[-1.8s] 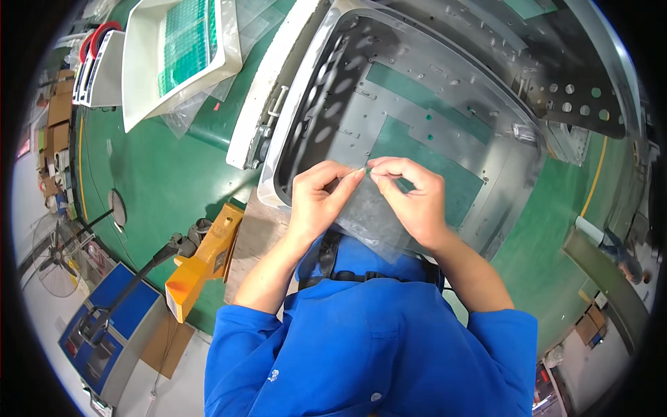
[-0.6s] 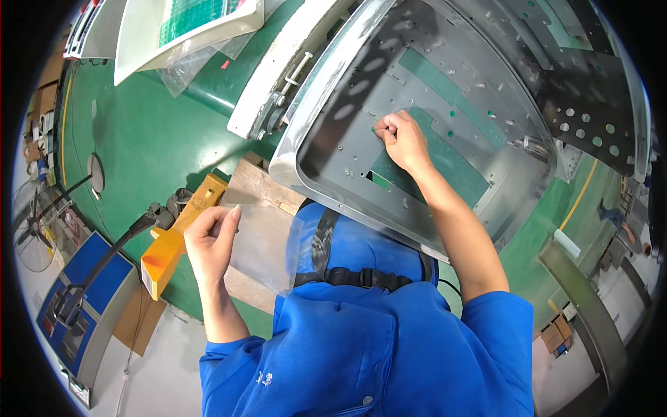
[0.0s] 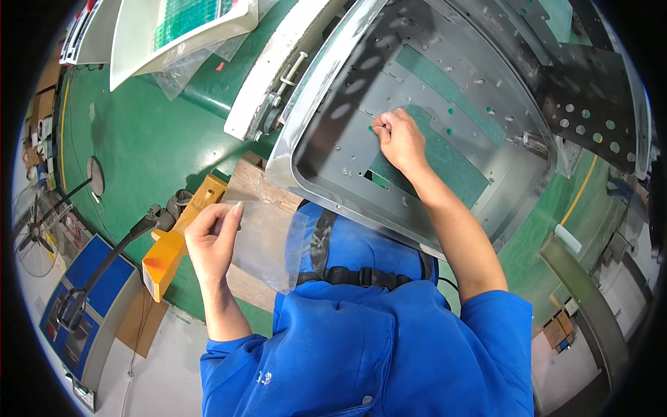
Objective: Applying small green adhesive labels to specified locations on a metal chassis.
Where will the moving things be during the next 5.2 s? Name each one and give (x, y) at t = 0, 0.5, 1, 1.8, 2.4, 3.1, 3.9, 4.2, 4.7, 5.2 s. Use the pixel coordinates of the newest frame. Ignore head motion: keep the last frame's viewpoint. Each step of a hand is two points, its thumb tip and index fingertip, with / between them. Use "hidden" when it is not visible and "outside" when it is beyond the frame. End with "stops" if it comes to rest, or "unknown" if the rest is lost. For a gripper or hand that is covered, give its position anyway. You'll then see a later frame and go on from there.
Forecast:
clear plastic backing sheet: (267, 243) (269, 242) (271, 242) (350, 241) (356, 246) (321, 222) (322, 223) (323, 224) (313, 214) (238, 110)
green dot sticker: hidden hidden hidden (365, 197) (401, 198) (404, 202) (404, 202) (404, 202) (400, 200) (403, 207)
right hand: (377, 130)/(378, 129) (378, 128)/(379, 128) (374, 130)/(379, 126) (378, 202)/(373, 193) (399, 199)/(402, 194) (406, 196)/(405, 195) (405, 195)/(405, 195) (405, 197)/(405, 196) (398, 193)/(410, 181) (394, 166)/(399, 149)

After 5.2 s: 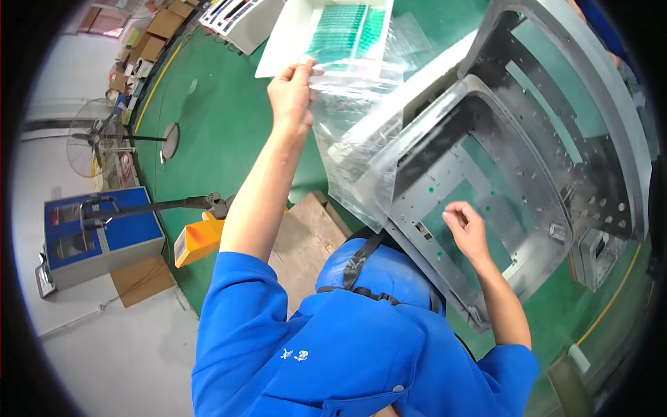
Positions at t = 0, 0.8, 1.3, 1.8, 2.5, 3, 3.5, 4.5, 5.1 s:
clear plastic backing sheet: (356, 136) (258, 91) (299, 64) (268, 36) (268, 36) (268, 36) (268, 36) (268, 36) hidden
white plastic bin with sticker sheets: (331, 31) (325, 28) (302, 5) (340, 34) stops
sheet of green dot stickers: hidden (332, 39) (332, 39) (332, 39) (332, 39) (332, 39) (339, 38) (336, 27) (330, 19)
left hand: (309, 61)/(314, 62) (240, 88)/(238, 87) (294, 60)/(293, 55) (278, 33)/(275, 23) (354, 81)/(358, 56) (355, 78)/(360, 54) (352, 82)/(360, 57) (330, 23)/(328, 21) (306, 0)/(309, 3)
right hand: (442, 220)/(449, 209) (326, 86)/(324, 77) (322, 54)/(315, 47) (359, 48)/(366, 48) (369, 35)/(375, 29) (363, 39)/(370, 29) (372, 30)/(380, 30) (386, 27)/(390, 32) (387, 32)/(393, 35)

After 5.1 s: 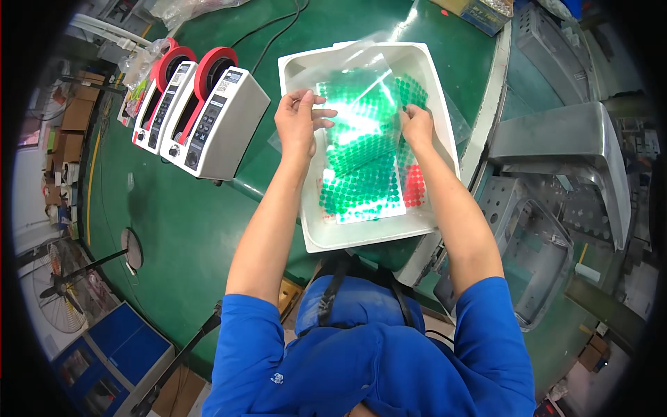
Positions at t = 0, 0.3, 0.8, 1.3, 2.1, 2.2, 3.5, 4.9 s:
sheet of green dot stickers: (362, 127) (357, 128) (527, 247) (580, 332) (537, 335) (535, 334) (512, 288) (511, 287)
green dot sticker: hidden hidden hidden hidden (531, 315) (530, 314) (512, 290) (510, 289)
left hand: (309, 93)/(309, 93) (294, 93)/(293, 94) (383, 156)/(389, 154) (546, 324)/(555, 288) (524, 317)/(520, 314) (522, 317)/(520, 313) (510, 262)/(506, 261) (509, 260)/(504, 259)
right hand: (399, 110)/(404, 111) (399, 108)/(406, 106) (516, 213)/(528, 207) (539, 321)/(552, 320) (533, 318)/(533, 314) (532, 318)/(532, 314) (513, 289)/(510, 291) (510, 289)/(509, 291)

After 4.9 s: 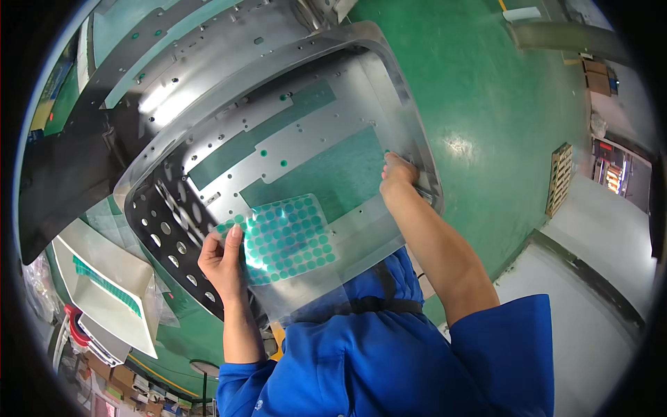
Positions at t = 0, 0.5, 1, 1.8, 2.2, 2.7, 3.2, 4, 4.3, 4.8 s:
metal chassis: (290, 172) (290, 172) (290, 172) (297, 353) (298, 345) (267, 176) (280, 200) stops
sheet of green dot stickers: (287, 240) (242, 255) (211, 334) (237, 371) (171, 348) (114, 298) (148, 246) (279, 299) (271, 256) (275, 248)
green dot sticker: hidden hidden hidden hidden hidden hidden hidden (232, 281) (225, 216) (240, 133)
left hand: (234, 228)/(234, 227) (185, 259)/(187, 261) (173, 353)/(173, 349) (207, 381)/(207, 377) (129, 318)/(127, 303) (142, 291)/(147, 270) (150, 293)/(158, 287) (241, 280)/(240, 278) (229, 243)/(232, 246) (230, 239)/(237, 243)
right hand: (385, 154)/(387, 155) (374, 167)/(389, 147) (374, 163)/(384, 148) (358, 344)/(376, 324) (577, 59)/(544, 24) (376, 92)/(363, 99) (418, 78)/(409, 70) (249, 279)/(238, 270) (239, 211)/(235, 202) (246, 127)/(248, 122)

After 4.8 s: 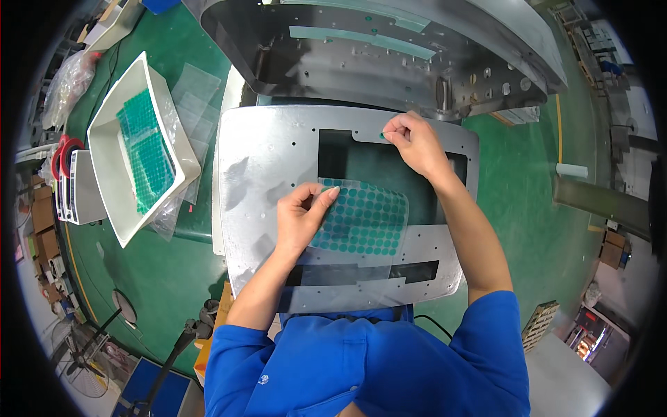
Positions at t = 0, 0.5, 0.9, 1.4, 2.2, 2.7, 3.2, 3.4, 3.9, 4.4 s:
sheet of green dot stickers: (360, 219) (360, 217) (363, 232) (383, 247) (392, 242) (396, 243) (392, 245) (398, 253) (357, 321) (342, 320)
green dot sticker: hidden hidden hidden (406, 219) (468, 192) stops
left hand: (333, 191)/(330, 199) (333, 191)/(330, 199) (337, 207)/(334, 212) (368, 219)/(365, 219) (370, 211)/(367, 212) (374, 212)/(371, 212) (366, 218)/(360, 222) (369, 228)/(364, 233) (333, 301)/(331, 297) (318, 301)/(317, 296)
right hand: (389, 135)/(390, 133) (387, 135)/(389, 133) (379, 144)/(378, 136) (402, 217)/(405, 213) (463, 189)/(462, 187) (462, 189)/(463, 186) (455, 190)/(467, 178) (462, 182)/(469, 180) (376, 310)/(376, 295) (361, 303)/(361, 295)

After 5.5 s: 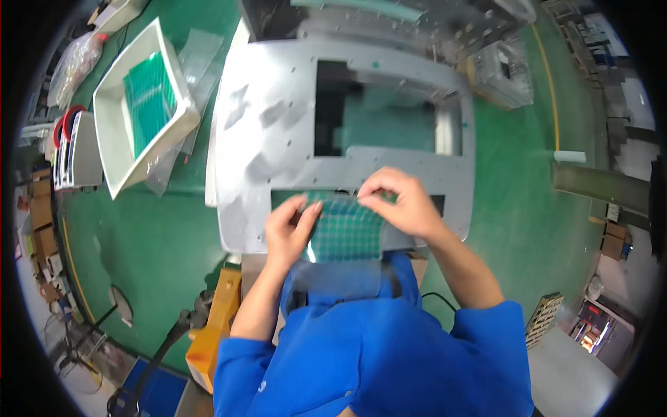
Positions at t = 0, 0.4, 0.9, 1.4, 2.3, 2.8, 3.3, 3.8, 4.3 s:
sheet of green dot stickers: (344, 229) (342, 224) (340, 227) (341, 226) (339, 231) (351, 253) (349, 249) stops
green dot sticker: (357, 198) (381, 164) (377, 160) stops
green dot sticker: hidden hidden hidden hidden hidden (333, 215) (364, 180) stops
left hand: (315, 208)/(312, 207) (307, 203)/(305, 200) (305, 206)/(303, 201) (306, 205)/(305, 201) (307, 210)/(307, 207) (334, 224)/(332, 221) (325, 223)/(323, 220) stops
right hand: (366, 200)/(366, 196) (385, 165)/(387, 163) (386, 159)/(387, 157) (382, 158)/(384, 155) (372, 161)/(374, 152) (345, 215)/(346, 212) (373, 179)/(373, 177) stops

